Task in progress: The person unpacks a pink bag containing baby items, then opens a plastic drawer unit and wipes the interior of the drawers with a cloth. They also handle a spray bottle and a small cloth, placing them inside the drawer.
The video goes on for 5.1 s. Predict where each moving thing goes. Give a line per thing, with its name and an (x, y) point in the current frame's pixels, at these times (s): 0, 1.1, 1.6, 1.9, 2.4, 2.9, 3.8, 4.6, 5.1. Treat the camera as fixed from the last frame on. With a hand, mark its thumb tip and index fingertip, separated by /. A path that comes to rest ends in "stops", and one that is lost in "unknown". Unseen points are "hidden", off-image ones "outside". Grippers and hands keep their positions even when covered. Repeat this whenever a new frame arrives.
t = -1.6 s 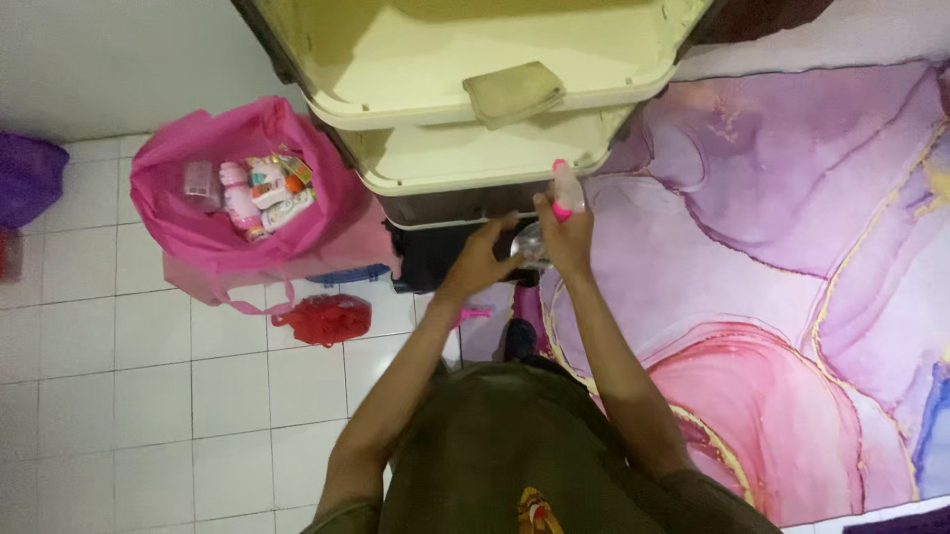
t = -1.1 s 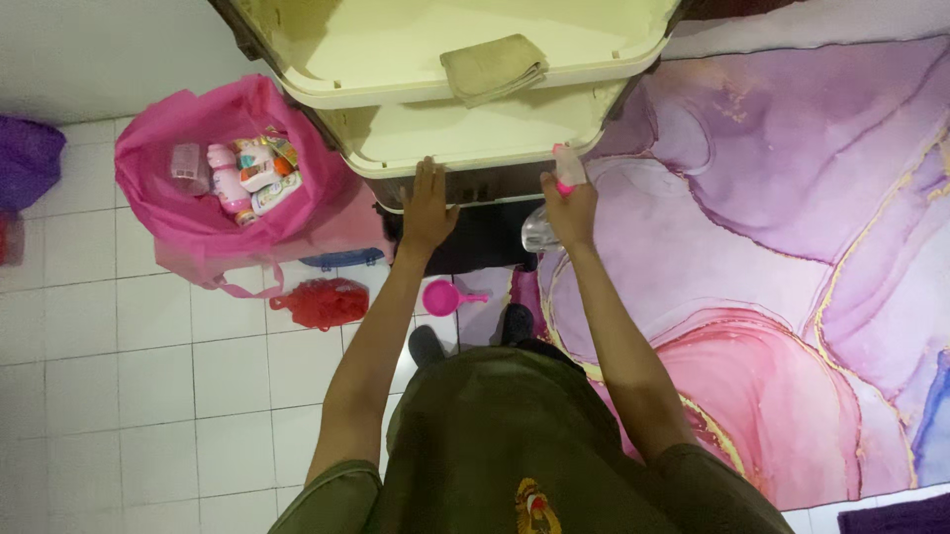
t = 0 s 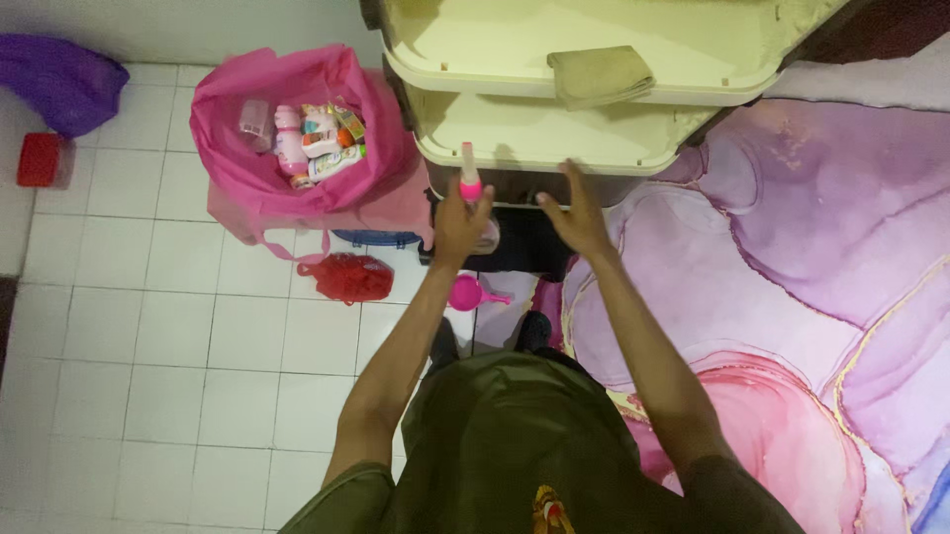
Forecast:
clear spray bottle with pink nozzle: (477, 211) (539, 213) (496, 218) (482, 222) (453, 233) (450, 247) (427, 282) (435, 287) (437, 290)
left hand: (489, 189)/(474, 181) (558, 200)/(542, 191) (508, 203)/(495, 185) (491, 210)/(479, 186) (453, 253)/(439, 218) (453, 269)/(438, 232) (417, 310)/(409, 277) (427, 298)/(424, 282) (427, 301)/(426, 284)
right hand: (543, 197)/(564, 164) (571, 206)/(585, 164) (517, 246)/(512, 213) (480, 257)/(482, 231) (452, 268)/(465, 231) (467, 291)/(473, 254) (440, 306)/(438, 274) (439, 298)/(443, 281) (439, 300)/(444, 284)

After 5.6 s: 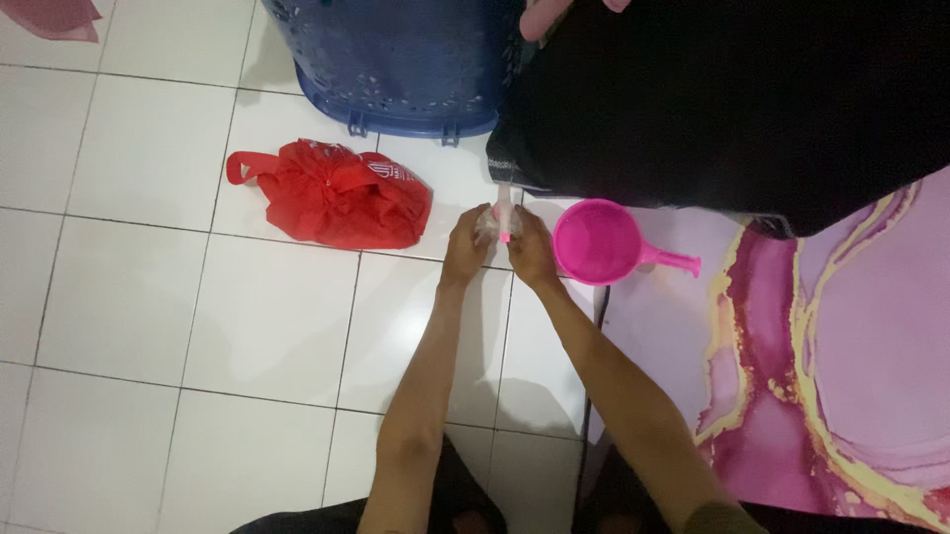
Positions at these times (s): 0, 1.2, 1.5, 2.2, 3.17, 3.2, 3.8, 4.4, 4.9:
clear spray bottle with pink nozzle: (500, 220) hidden hidden (496, 247) stops
left hand: (489, 233)/(485, 204) (536, 207)/(511, 144) (777, 143)/outside unknown
right hand: (510, 236)/(518, 206) (568, 212)/(607, 156) (831, 162)/(914, 37) unknown

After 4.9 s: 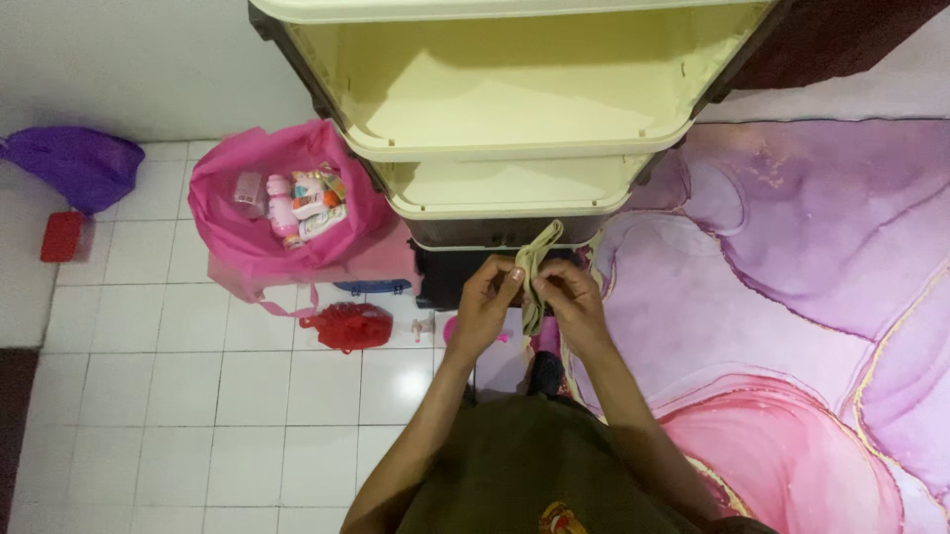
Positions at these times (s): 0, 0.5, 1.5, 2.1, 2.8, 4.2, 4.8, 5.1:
small yellowish cloth: (533, 271) (522, 252) (466, 242) (479, 234) (526, 249) (486, 270) (475, 249) (470, 246)
left hand: (519, 273)/(526, 277) (463, 257)/(471, 242) (455, 192)/(460, 200) (382, 181)/(392, 187) (463, 205)/(446, 167) (501, 218)/(496, 220) (435, 209)/(438, 207) (422, 210)/(427, 201)
right hand: (539, 282)/(539, 279) (572, 226)/(574, 224) (528, 246)/(528, 244) (569, 240)/(568, 236) (560, 217)/(555, 218) (562, 210)/(563, 216) (553, 236)/(535, 235) (566, 239)/(536, 238)

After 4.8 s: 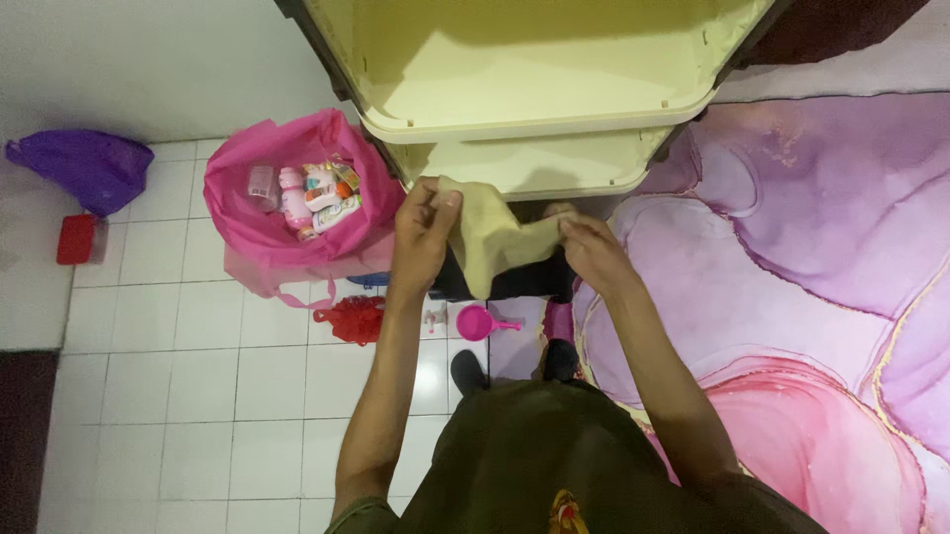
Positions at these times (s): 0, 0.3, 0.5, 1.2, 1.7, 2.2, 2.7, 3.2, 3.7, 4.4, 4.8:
small yellowish cloth: (494, 234) (493, 231) (481, 236) (510, 211) (528, 215) (535, 202) (548, 202) (526, 208) (479, 240) (514, 217) (536, 206)
left hand: (454, 195)/(457, 192) (443, 196)/(447, 187) (443, 198)/(447, 193) (438, 207)/(436, 194) (457, 217)/(453, 190) (458, 180)/(460, 175) (504, 199)/(502, 196) (455, 183)/(456, 178) (487, 207)/(491, 196) (461, 185)/(460, 180) (533, 222)/(526, 214)
right hand: (569, 219)/(551, 219) (583, 222)/(553, 222) (549, 218)/(549, 213) (584, 217)/(591, 179) (609, 195)/(604, 179) (616, 174)/(611, 170) (581, 186)/(582, 182) (603, 199)/(600, 183) (494, 231)/(498, 204) (562, 200)/(563, 201) (547, 212)/(548, 189)

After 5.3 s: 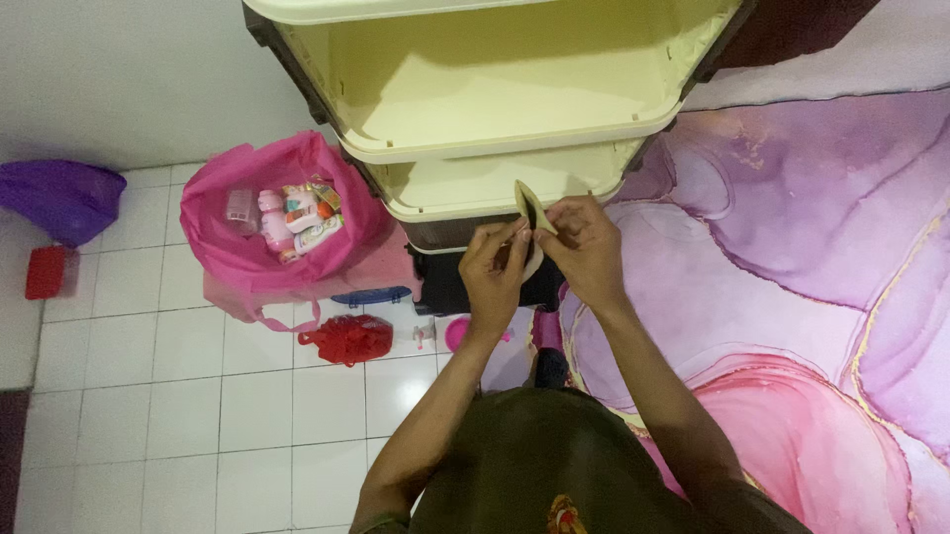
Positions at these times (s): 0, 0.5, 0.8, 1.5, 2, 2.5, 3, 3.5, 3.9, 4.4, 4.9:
small yellowish cloth: (530, 223) (524, 237) (522, 226) (535, 246) (554, 246) (537, 242) (554, 244) (543, 243) (531, 243) (527, 219) (523, 216)
left hand: (526, 235)/(525, 219) (532, 241)/(528, 236) (531, 239)/(525, 233) (512, 240)/(504, 218) (521, 241)/(521, 228) (536, 230)/(528, 202) (537, 254)/(536, 234) (505, 230)/(504, 225) (499, 216)/(488, 218) (526, 236)/(522, 217) (528, 241)/(529, 221)
right hand: (539, 231)/(551, 211) (541, 231)/(555, 201) (542, 233)/(553, 209) (554, 227)/(570, 201) (594, 224)/(610, 197) (577, 239)/(586, 185) (565, 222)/(567, 219) (593, 215)/(591, 203) (570, 218)/(573, 210) (540, 226)/(546, 213) (533, 235)/(539, 213)

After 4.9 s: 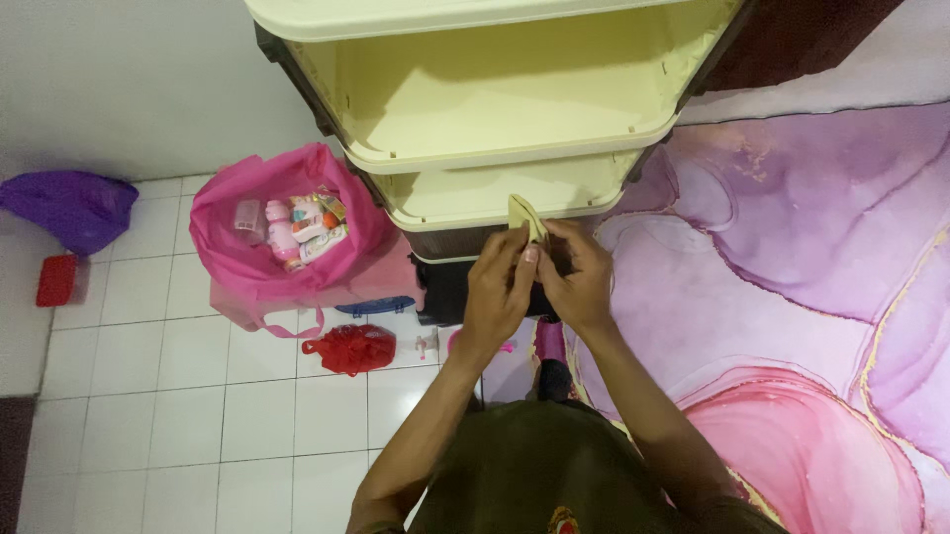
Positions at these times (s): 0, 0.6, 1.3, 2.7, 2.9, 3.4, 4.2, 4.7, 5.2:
small yellowish cloth: (527, 225) (540, 253) (546, 255) (638, 111) (611, 136) (516, 147) (508, 155) (596, 145) (551, 151)
left hand: (532, 250)/(533, 231) (526, 254)/(501, 209) (539, 261)/(538, 217) (495, 204)/(464, 150) (491, 212)/(459, 155) (488, 217)/(459, 153) (483, 222)/(458, 155) (490, 218)/(457, 157) (493, 217)/(460, 158)
right hand: (536, 245)/(543, 224) (569, 230)/(563, 217) (562, 239)/(575, 208) (638, 149)/(636, 101) (593, 171)/(597, 125) (525, 189)/(505, 147) (516, 201)/(503, 154) (579, 190)/(586, 138) (568, 185)/(541, 150)

